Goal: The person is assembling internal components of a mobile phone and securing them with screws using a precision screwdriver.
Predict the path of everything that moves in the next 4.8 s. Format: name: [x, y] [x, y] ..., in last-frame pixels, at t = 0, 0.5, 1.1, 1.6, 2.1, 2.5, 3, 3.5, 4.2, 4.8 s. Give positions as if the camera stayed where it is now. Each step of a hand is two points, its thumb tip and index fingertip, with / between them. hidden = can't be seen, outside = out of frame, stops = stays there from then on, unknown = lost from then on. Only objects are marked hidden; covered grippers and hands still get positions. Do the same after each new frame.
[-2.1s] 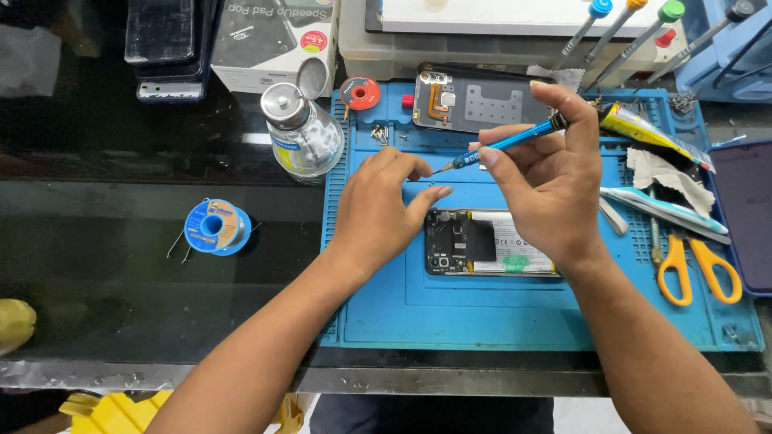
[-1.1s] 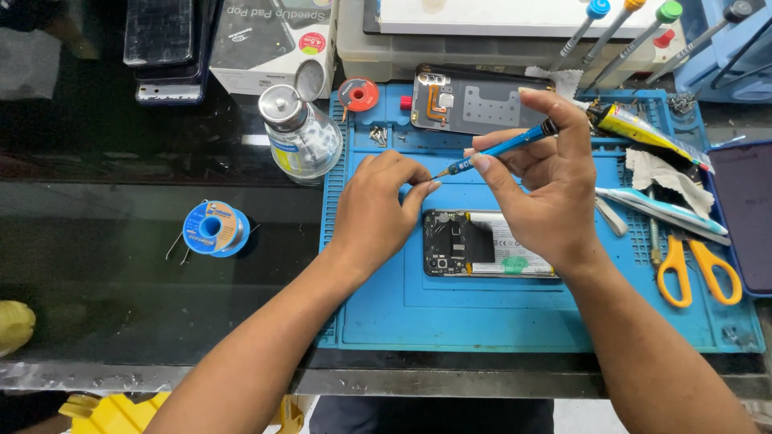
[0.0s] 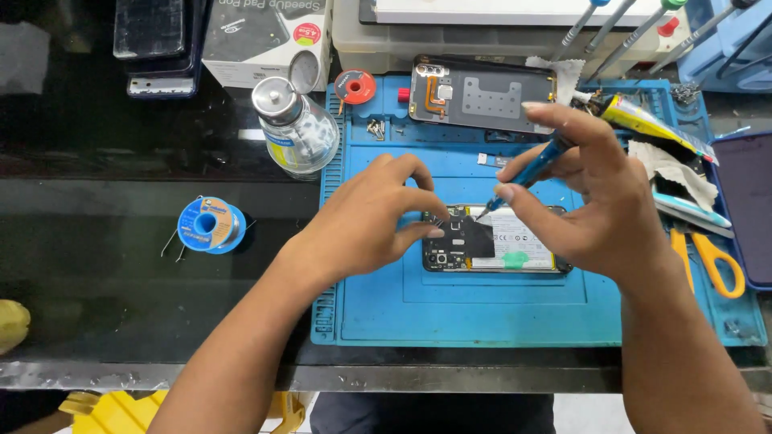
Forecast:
blue precision screwdriver: [526, 176] [508, 203] [501, 230] [499, 234] [493, 244] [493, 244] [496, 241] stops
left hand: [438, 233]/[444, 223] [428, 278]/[454, 246] [425, 279]/[450, 235] stops
right hand: [507, 188]/[533, 117] [490, 213]/[498, 158] [485, 244]/[491, 190] [484, 248]/[487, 195] [468, 265]/[476, 220] [478, 266]/[475, 214] [478, 261]/[476, 217] [477, 260]/[477, 209] [473, 267]/[477, 214] [477, 265]/[487, 206]

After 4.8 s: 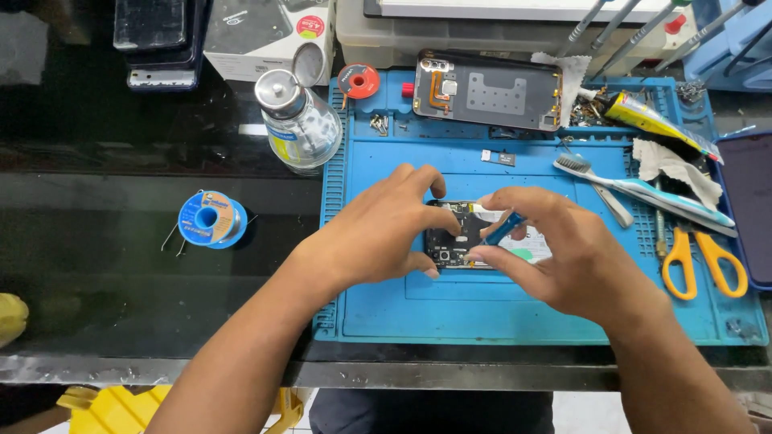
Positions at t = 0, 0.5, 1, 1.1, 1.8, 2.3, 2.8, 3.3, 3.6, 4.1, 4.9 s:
blue precision screwdriver: [501, 231] [500, 231] [498, 230] [496, 232] [497, 232] [559, 122] [534, 128] [536, 131] [534, 132] [510, 138] [498, 139]
left hand: [428, 277]/[453, 234] [428, 277]/[452, 234] [429, 278]/[453, 234] [430, 277]/[453, 233] [429, 278]/[452, 236] [442, 213]/[441, 191] [423, 173]/[428, 164] [414, 178]/[421, 190] [414, 175]/[422, 188] [420, 175]/[428, 173] [420, 180]/[439, 161]
right hand: [481, 262]/[492, 202] [478, 261]/[496, 206] [475, 262]/[497, 203] [474, 263]/[481, 209] [478, 262]/[481, 206] [516, 141]/[583, 58] [500, 142]/[566, 69] [500, 144]/[565, 74] [499, 145]/[564, 74] [483, 150]/[538, 84] [467, 156]/[518, 87]

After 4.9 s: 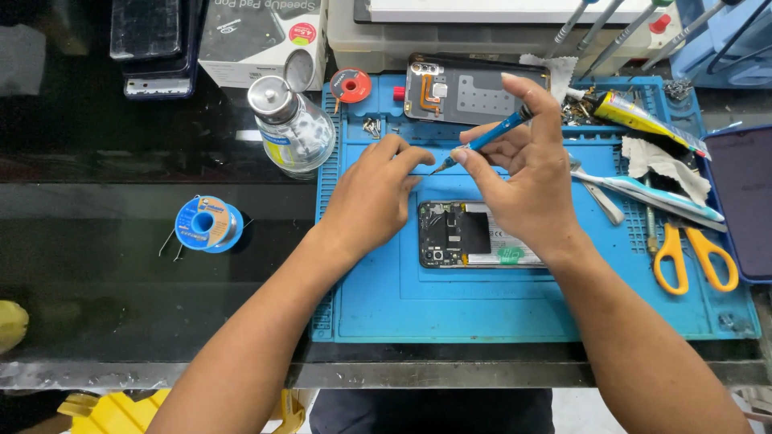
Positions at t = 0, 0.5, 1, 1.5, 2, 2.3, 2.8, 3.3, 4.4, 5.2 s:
blue precision screwdriver: [485, 139] [489, 138] [491, 136] [496, 136] [495, 137] [494, 137] [502, 152] [477, 171] [450, 215] [435, 238]
left hand: [413, 181]/[430, 162] [430, 181]/[422, 177] [435, 177]/[419, 179] [434, 178]/[419, 176] [436, 178]/[422, 177] [436, 180]/[424, 180] [411, 180]/[411, 167] [413, 176]/[409, 169] stops
right hand: [456, 156]/[502, 87] [460, 154]/[511, 84] [463, 153]/[518, 81] [468, 151]/[525, 79] [465, 153]/[521, 80] [466, 151]/[520, 82] [474, 164]/[525, 85] [449, 186]/[480, 123] [432, 240]/[434, 177] [416, 265]/[410, 211]

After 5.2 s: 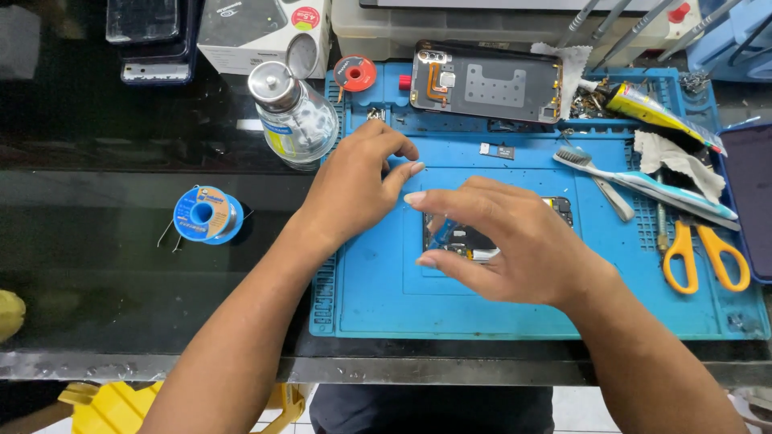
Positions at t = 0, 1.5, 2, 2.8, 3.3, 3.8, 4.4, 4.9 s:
blue precision screwdriver: [442, 234] [441, 226] [441, 226] [440, 226] [432, 236] [539, 122] [478, 136] [501, 129]
left hand: [416, 167]/[413, 165] [416, 167]/[414, 166] [415, 166]/[412, 165] [413, 158]/[412, 156] [412, 156]/[411, 156] [405, 168]/[411, 161] [398, 152]/[409, 145] [438, 184]/[431, 160]
right hand: [422, 260]/[417, 205] [428, 253]/[415, 195] [428, 260]/[419, 190] [434, 249]/[416, 198] [428, 261]/[404, 215] [510, 132]/[575, 64] [458, 151]/[496, 94] [485, 136]/[535, 80]

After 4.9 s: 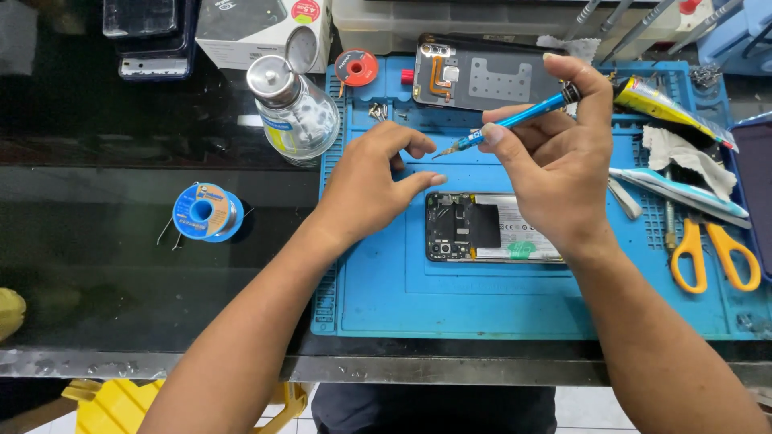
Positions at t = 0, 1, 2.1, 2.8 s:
blue precision screwdriver: [507, 123] [506, 125] [483, 210] [461, 231]
left hand: [441, 179]/[434, 155] [438, 169]/[432, 168] [425, 176]/[425, 159] [425, 175]/[426, 160]
right hand: [490, 130]/[543, 72] [482, 138]/[539, 74] [467, 230]/[471, 162] [450, 247]/[435, 206]

